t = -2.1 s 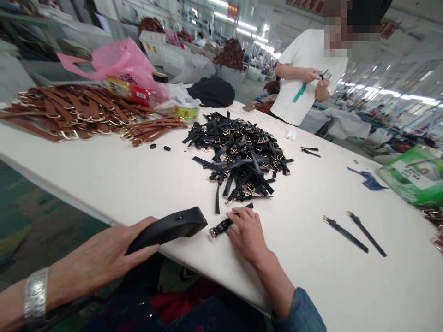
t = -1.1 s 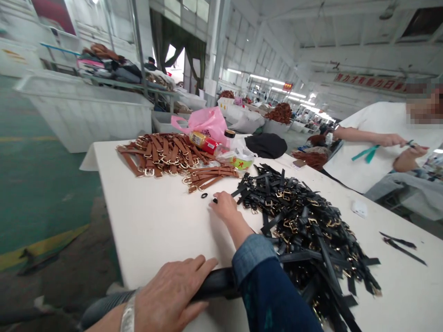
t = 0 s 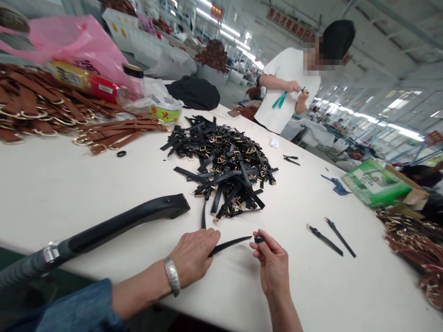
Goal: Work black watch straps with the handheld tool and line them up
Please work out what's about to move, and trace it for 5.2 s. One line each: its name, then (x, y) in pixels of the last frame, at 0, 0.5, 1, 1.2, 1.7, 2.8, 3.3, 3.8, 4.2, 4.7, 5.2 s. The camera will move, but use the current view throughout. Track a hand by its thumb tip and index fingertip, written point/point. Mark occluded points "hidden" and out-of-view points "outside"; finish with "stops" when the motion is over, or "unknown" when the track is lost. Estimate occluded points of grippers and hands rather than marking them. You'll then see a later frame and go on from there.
black handheld tool with hose: (142, 214) (142, 214) (142, 214) (142, 214) (142, 214) (142, 215) (147, 213) (142, 239) (157, 210) (150, 213) (150, 213)
black watch strap with gold buckle: (220, 247) (213, 255) (210, 251) (209, 250) (210, 254) (210, 256) (206, 257) (210, 263) (206, 260) (210, 253) (210, 254)
small black keeper loop: (259, 240) (245, 247) (241, 248) (240, 248) (237, 246) hidden hidden hidden hidden (250, 245) (257, 231)
right hand: (256, 238)/(258, 233) (242, 245)/(243, 238) (241, 244)/(240, 242) (240, 243)/(240, 241) (238, 242)/(236, 239) (227, 266)/(224, 259) (211, 260)/(202, 259) (218, 271)/(213, 257) (218, 269)/(211, 263) (250, 247)/(244, 244) (188, 264)/(187, 253)

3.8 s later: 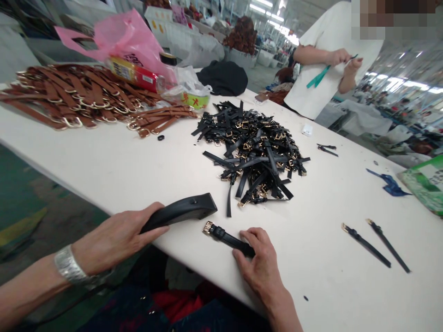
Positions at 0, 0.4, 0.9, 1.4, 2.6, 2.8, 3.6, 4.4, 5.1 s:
black handheld tool with hose: (176, 211) (187, 188) (182, 190) (182, 190) (180, 191) (183, 190) (172, 240) (175, 228) (178, 230)
black watch strap with gold buckle: (233, 242) (229, 238) (233, 232) (233, 234) stops
small black keeper loop: hidden hidden (272, 232) (280, 220) stops
left hand: (170, 222)/(166, 213) (188, 198)/(192, 184) (205, 233)/(207, 230) (209, 234)/(211, 232) (168, 207)/(167, 193) (176, 208)/(167, 204) (148, 259)/(165, 237) (156, 249)/(160, 238) (157, 243)/(166, 232)
right hand: (240, 250)/(236, 237) (240, 248)/(234, 242) (272, 234)/(266, 230) (213, 239)/(212, 229) (223, 236)/(219, 240) (225, 235)/(221, 240) (223, 225)/(223, 233) (218, 238)/(216, 230) (219, 239)/(219, 234)

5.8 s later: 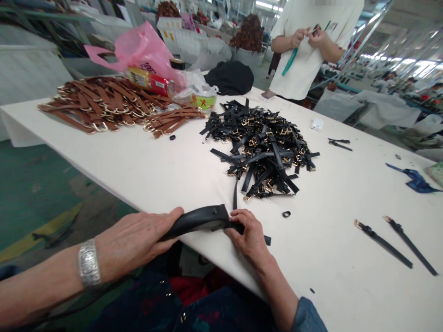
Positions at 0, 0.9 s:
black handheld tool with hose: (192, 220) (179, 219)
left hand: (171, 234)/(179, 223) (162, 234)/(164, 226)

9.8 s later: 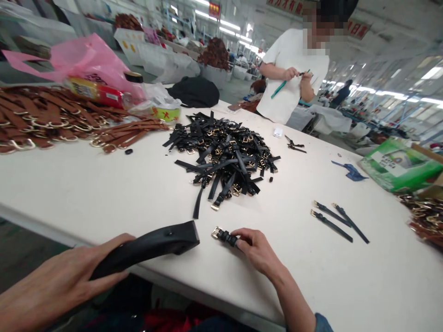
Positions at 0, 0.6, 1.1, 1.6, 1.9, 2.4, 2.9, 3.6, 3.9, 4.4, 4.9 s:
black handheld tool with hose: hidden (181, 236) (190, 247) (176, 236) (192, 235) (187, 233) (188, 233) (187, 239) (197, 233) (185, 241) (193, 228)
black watch strap with gold buckle: (237, 243) (242, 255) (243, 257) (242, 257) (243, 257) (238, 249) stops
right hand: (240, 244)/(227, 239) (232, 254)/(230, 252) (234, 257)/(232, 251) (236, 255)/(233, 251) (237, 255)/(233, 252) (230, 245)/(228, 246) (231, 242)/(227, 248) (232, 230)/(229, 234) (236, 226)/(233, 232) (236, 226)/(233, 231) (238, 237)/(234, 234)

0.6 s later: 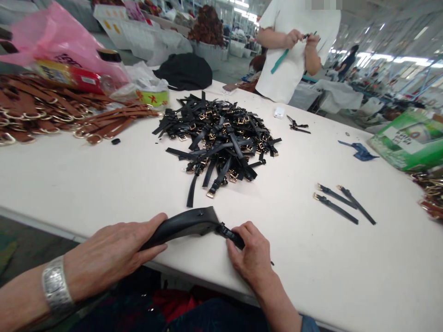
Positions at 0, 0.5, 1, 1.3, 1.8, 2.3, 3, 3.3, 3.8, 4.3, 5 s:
black handheld tool with hose: (176, 225) (185, 236) (171, 225) (187, 224) (181, 222) (183, 222) (181, 229) (190, 222) (178, 231) (187, 218) (177, 236)
black watch strap with gold buckle: (239, 241) (241, 243) (240, 243) (240, 243) (235, 235) stops
left hand: (162, 240)/(164, 226) (169, 249)/(173, 236) (149, 241)/(155, 230) (169, 242)/(170, 232) (166, 239)/(166, 230) (168, 239)/(169, 230) (164, 244)/(169, 235) (178, 236)/(182, 228) (160, 244)/(162, 241) (174, 232)/(173, 224) (161, 252)/(162, 247)
right hand: (230, 240)/(228, 238) (232, 243)/(229, 238) (233, 241)/(230, 238) (234, 241)/(231, 238) (228, 232)/(225, 233) (228, 229)/(223, 235) (229, 217)/(227, 221) (232, 213)/(231, 219) (233, 213)/(230, 218) (235, 224)/(231, 221) (225, 232)/(223, 227)

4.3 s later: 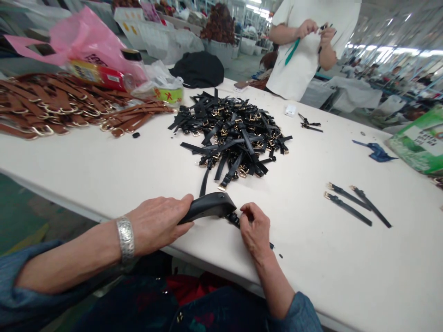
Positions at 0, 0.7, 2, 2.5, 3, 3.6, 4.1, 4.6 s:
black handheld tool with hose: (199, 207) (190, 224) (195, 211) (204, 229) (212, 220) (222, 212) (195, 211) (202, 205)
left hand: (188, 220)/(186, 212) (177, 237)/(177, 232) (181, 225)/(180, 219) (185, 236)/(191, 233) (200, 232)/(203, 225) (214, 222)/(214, 215) (183, 225)/(180, 220) (193, 220)/(189, 211)
right hand: (245, 217)/(240, 213) (234, 225)/(232, 219) (243, 228)/(240, 225) (242, 233)/(246, 213) (242, 231)/(251, 214) (241, 233)/(251, 217) (242, 234)/(244, 229) (244, 231)/(241, 226)

